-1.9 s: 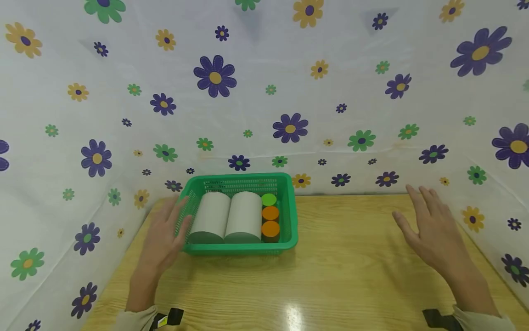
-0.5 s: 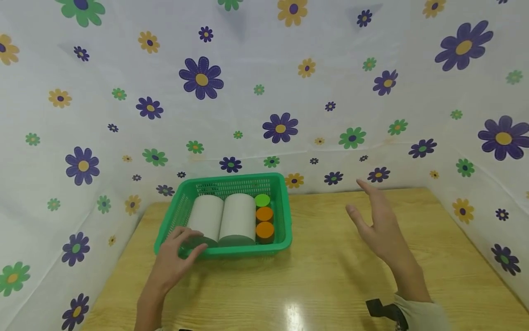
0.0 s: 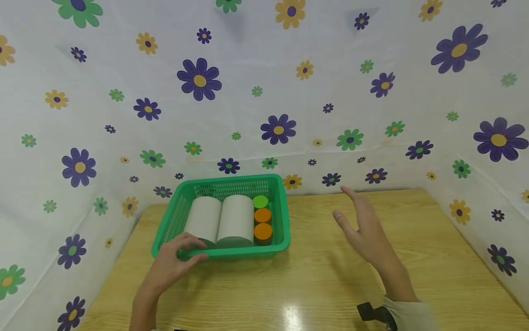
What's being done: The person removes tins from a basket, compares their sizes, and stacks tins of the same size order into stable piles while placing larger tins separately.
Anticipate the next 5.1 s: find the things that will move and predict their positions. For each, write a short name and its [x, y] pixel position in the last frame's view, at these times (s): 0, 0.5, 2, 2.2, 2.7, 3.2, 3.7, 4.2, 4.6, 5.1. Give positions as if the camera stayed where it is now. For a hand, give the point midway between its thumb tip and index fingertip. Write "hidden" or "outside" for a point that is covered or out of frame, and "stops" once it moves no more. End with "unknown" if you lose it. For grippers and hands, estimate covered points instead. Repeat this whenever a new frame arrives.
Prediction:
larger orange round tin: [263, 234] [263, 234] [263, 234] [263, 234] [260, 230] [260, 231] [259, 232] [257, 228] [258, 219] [263, 214]
right hand: [337, 198] [314, 209] [263, 224] [262, 227] [257, 230] [257, 231] [256, 234] [254, 230] [254, 221] [259, 216]

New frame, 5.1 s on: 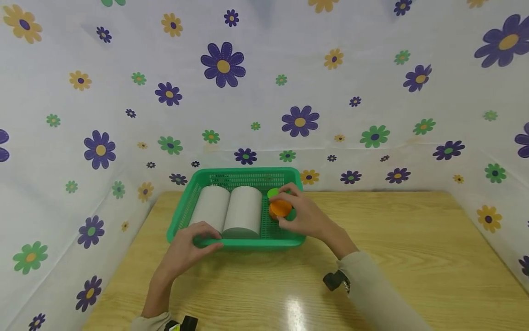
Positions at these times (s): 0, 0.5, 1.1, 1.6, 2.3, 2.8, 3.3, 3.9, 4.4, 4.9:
larger orange round tin: [281, 209] [290, 206] [303, 206] [323, 200] [336, 200] [335, 202] [341, 208] stops
right hand: [276, 210] [284, 207] [297, 207] [319, 200] [333, 199] [332, 200] [338, 206] [339, 210] [339, 210] [338, 201]

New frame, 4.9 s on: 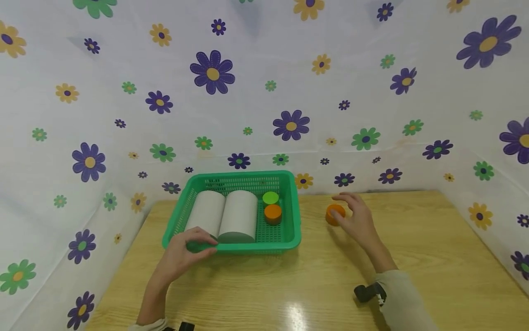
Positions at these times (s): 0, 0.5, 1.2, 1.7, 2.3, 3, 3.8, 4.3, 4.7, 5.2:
smaller orange round tin: [273, 214] [273, 214] [273, 214] [273, 214] [270, 212] [268, 214] [267, 215] [269, 215] [274, 211] [291, 210]
right hand: [332, 203] [316, 195] [285, 200] [272, 203] [267, 211] [266, 214] [265, 215] [266, 215] [269, 211] [284, 210]

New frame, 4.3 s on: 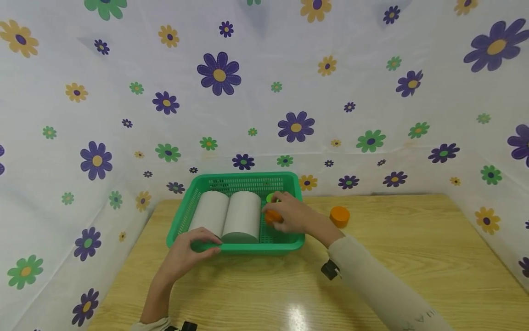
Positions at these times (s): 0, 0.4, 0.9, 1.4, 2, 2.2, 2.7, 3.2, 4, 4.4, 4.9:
smaller orange round tin: [273, 216] [278, 212] [296, 212] [311, 213] [328, 205] [334, 202] [343, 202] [344, 203] stops
right hand: [270, 217] [273, 212] [289, 211] [304, 211] [324, 204] [329, 203] [339, 202] [342, 203] stops

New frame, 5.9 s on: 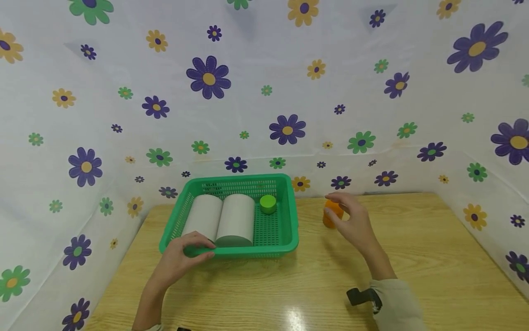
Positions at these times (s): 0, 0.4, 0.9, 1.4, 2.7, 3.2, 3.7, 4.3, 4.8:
right hand: [327, 203] [312, 207] [295, 202] [275, 200] [262, 203] [262, 205] [263, 206] [263, 205] [269, 198]

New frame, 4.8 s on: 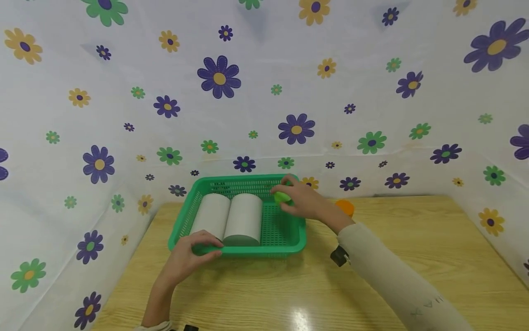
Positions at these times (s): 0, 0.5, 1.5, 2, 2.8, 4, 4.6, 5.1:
small green round tin: [283, 198] [302, 198] [329, 200] [344, 196] [347, 198] [345, 201] stops
right hand: [278, 198] [294, 197] [322, 199] [337, 196] [344, 197] [344, 198] [340, 195] [331, 199]

